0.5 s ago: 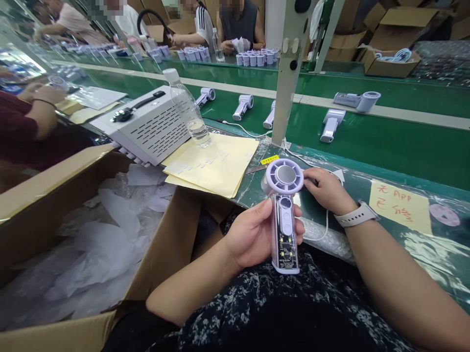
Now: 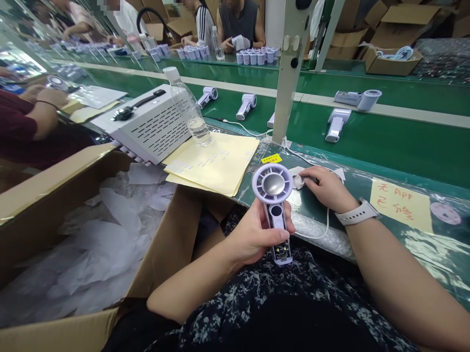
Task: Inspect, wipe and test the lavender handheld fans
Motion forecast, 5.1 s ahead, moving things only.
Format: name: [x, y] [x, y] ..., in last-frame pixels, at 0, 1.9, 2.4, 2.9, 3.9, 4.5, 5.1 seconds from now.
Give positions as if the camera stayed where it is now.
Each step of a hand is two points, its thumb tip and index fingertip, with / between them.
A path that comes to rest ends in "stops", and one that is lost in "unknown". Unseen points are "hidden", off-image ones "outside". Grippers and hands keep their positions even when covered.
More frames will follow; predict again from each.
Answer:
lavender handheld fan: [275, 210] [278, 203] [310, 196] [340, 190] [318, 188] [320, 189] [337, 187]
left hand: [296, 238]/[284, 208] [291, 207]/[288, 185] unknown
right hand: [306, 179]/[297, 178] outside outside [467, 222]/outside outside outside unknown

